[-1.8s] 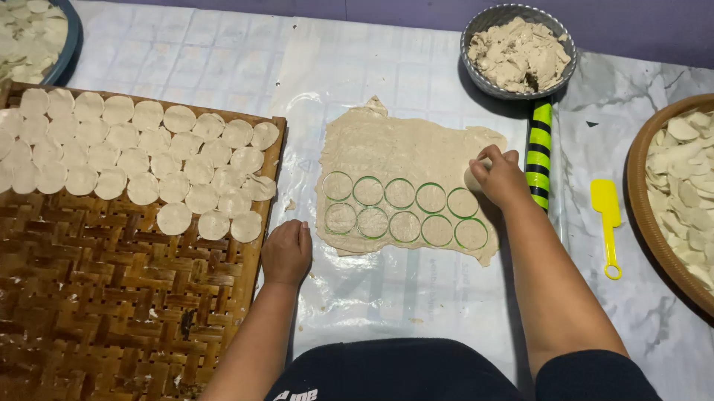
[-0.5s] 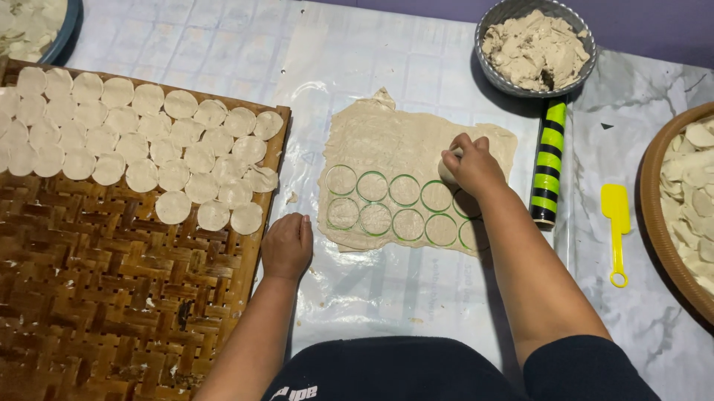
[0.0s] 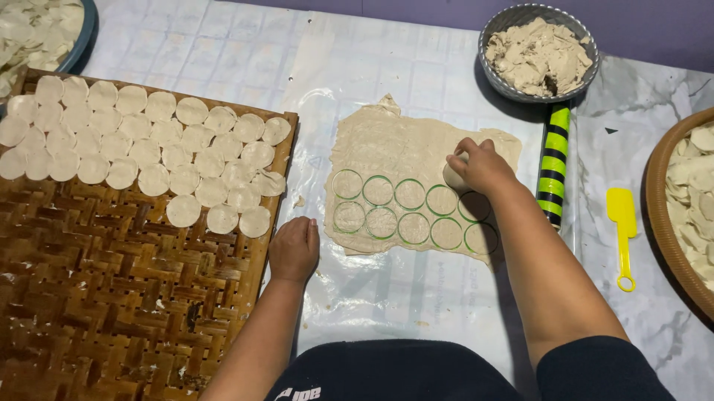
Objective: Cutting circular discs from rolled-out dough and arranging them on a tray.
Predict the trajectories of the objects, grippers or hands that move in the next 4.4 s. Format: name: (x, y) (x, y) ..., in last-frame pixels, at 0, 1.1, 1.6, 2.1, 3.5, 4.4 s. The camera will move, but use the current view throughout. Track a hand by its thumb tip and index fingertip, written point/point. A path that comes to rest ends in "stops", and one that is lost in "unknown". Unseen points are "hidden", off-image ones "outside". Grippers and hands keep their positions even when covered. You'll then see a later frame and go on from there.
clear round dough cutter: (455, 174) (417, 170) (401, 162) (381, 169) (346, 162) (348, 143)
right hand: (450, 159)/(458, 153) (409, 159)/(417, 152) (393, 148)/(401, 138) (372, 158)/(381, 148) (336, 152)/(345, 142) (338, 127)/(348, 123)

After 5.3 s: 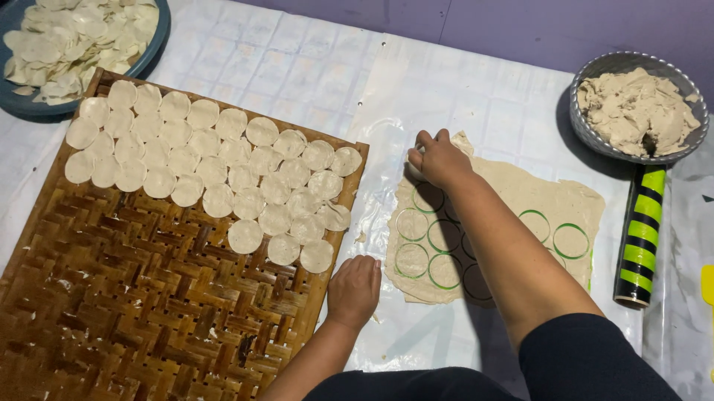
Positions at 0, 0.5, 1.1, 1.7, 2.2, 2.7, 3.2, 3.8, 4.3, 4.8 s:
clear round dough cutter: (415, 166) (461, 162) (454, 171) (497, 174) (491, 180) (490, 181) (531, 192) (530, 192) (566, 188) (567, 201)
right hand: (410, 152)/(420, 141) (456, 147)/(463, 140) (448, 154)/(458, 150) (495, 154)/(502, 150) (488, 164)/(494, 160) (487, 163)/(495, 159) (531, 174)/(538, 169) (530, 174)/(535, 172) (572, 168)/(578, 164) (572, 183)/(577, 181)

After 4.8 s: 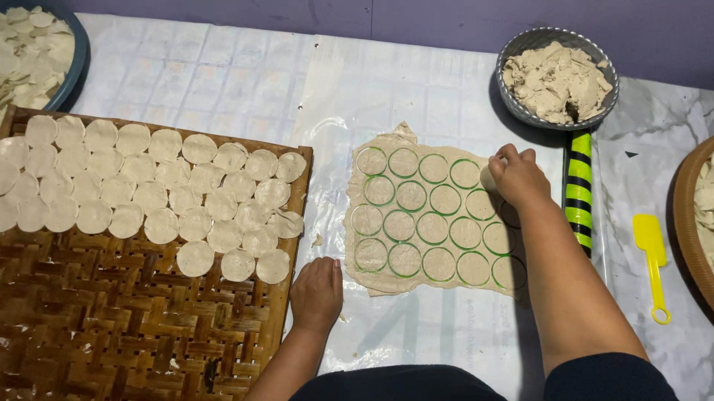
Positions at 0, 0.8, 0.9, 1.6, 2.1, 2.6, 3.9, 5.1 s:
clear round dough cutter: (491, 176) (532, 172) (532, 177) (527, 180) (525, 181) (523, 182) (451, 122) (451, 122)
yellow plastic spatula: (653, 261) (653, 261) (653, 261) (653, 261) (653, 261) (653, 261) (659, 255) (528, 334)
left hand: (337, 263)/(334, 271) (338, 262)/(334, 271) (338, 262)/(335, 273) (338, 263)/(335, 272) (340, 262)/(337, 271) (340, 262)/(337, 271) (336, 259)/(332, 265) (443, 322)/(438, 320)
right hand: (493, 159)/(499, 157) (538, 153)/(541, 148) (536, 158)/(539, 153) (530, 168)/(530, 162) (528, 170)/(529, 164) (526, 165)/(532, 160) (637, 272)/(657, 262) (533, 368)/(526, 370)

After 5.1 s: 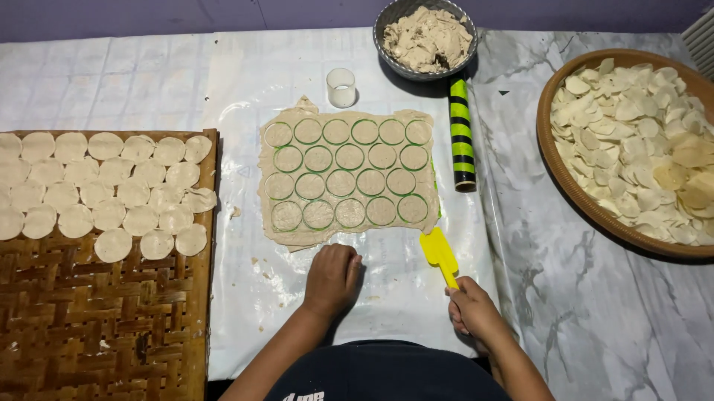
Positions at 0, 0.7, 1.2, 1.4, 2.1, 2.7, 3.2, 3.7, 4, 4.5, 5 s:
yellow plastic spatula: (444, 263) (455, 254) (460, 247) (457, 243) (468, 226) (452, 252) (446, 256) (440, 255) (432, 257) (443, 241) (433, 254)
clump of dough trimmings: (430, 213) (430, 213) (430, 213) (430, 213) (449, 197) (422, 258) stops
left hand: (357, 259)/(353, 258) (367, 266)/(361, 265) (365, 265)/(361, 265) (365, 264)/(361, 265) (365, 265)/(360, 266) (363, 264)/(359, 265) (362, 265)/(358, 266) (345, 265)/(344, 266) (333, 276)/(329, 278) stops
right hand: (453, 291)/(449, 295) (459, 281)/(453, 285) (463, 271)/(456, 273) (461, 268)/(454, 271) (480, 255)/(468, 251) (461, 279)/(454, 283) (453, 287)/(448, 289) (448, 286)/(445, 288) (439, 290)/(436, 291) (460, 267)/(462, 259) (451, 279)/(452, 272)

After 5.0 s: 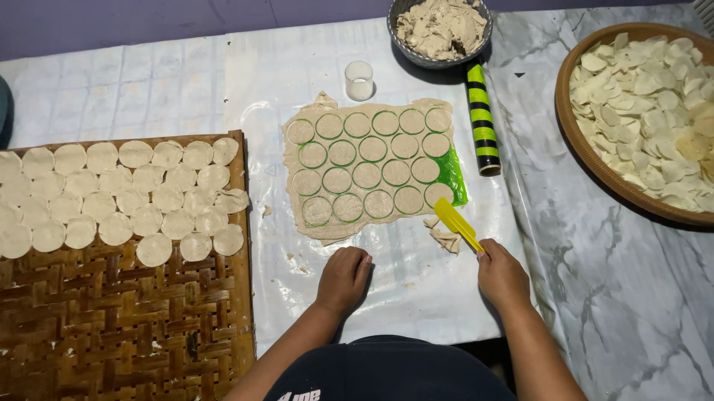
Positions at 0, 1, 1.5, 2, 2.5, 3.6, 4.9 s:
yellow plastic spatula: (462, 228) (424, 236) (400, 252) (386, 253) (366, 250) (353, 244) (291, 211)
clump of dough trimmings: (445, 237) (407, 241) (384, 260) (376, 254) (376, 254) (317, 244) (263, 203)
left hand: (369, 258)/(365, 261) (368, 258)/(364, 260) (367, 259)/(364, 261) (362, 255)/(358, 255) (338, 243)/(346, 251) (315, 263)/(303, 259) (295, 262)/(279, 249)
right hand: (481, 252)/(481, 245) (440, 265)/(439, 258) (423, 275)/(421, 267) (411, 275)/(409, 266) (392, 270)/(391, 261) (374, 260)/(371, 266) (329, 222)/(313, 207)

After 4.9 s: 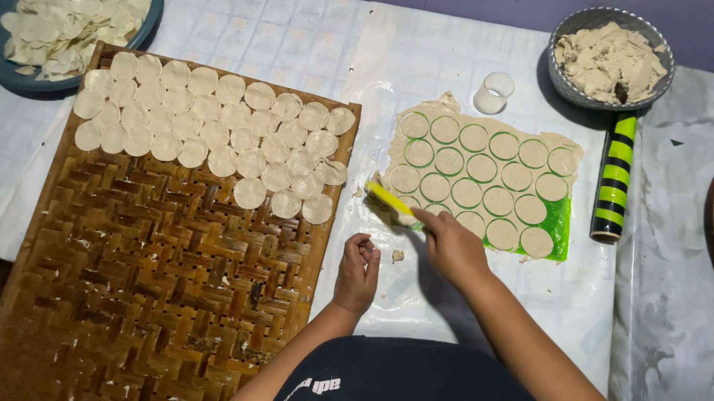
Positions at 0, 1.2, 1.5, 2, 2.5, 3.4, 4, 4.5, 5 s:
yellow plastic spatula: (394, 202) (411, 151) (404, 172) (407, 125) (417, 104) (455, 108) (428, 118) (443, 110) (517, 115)
clump of dough trimmings: (375, 187) (382, 139) (386, 139) (384, 107) (412, 82) (433, 74) stops
right hand: (427, 227)/(417, 206) (438, 178)/(425, 159) (421, 194)/(416, 175) (433, 151)/(424, 131) (424, 142)/(426, 119) (455, 146)/(461, 118) (436, 151)/(441, 129) (447, 142)/(449, 120) (515, 141)/(523, 125)

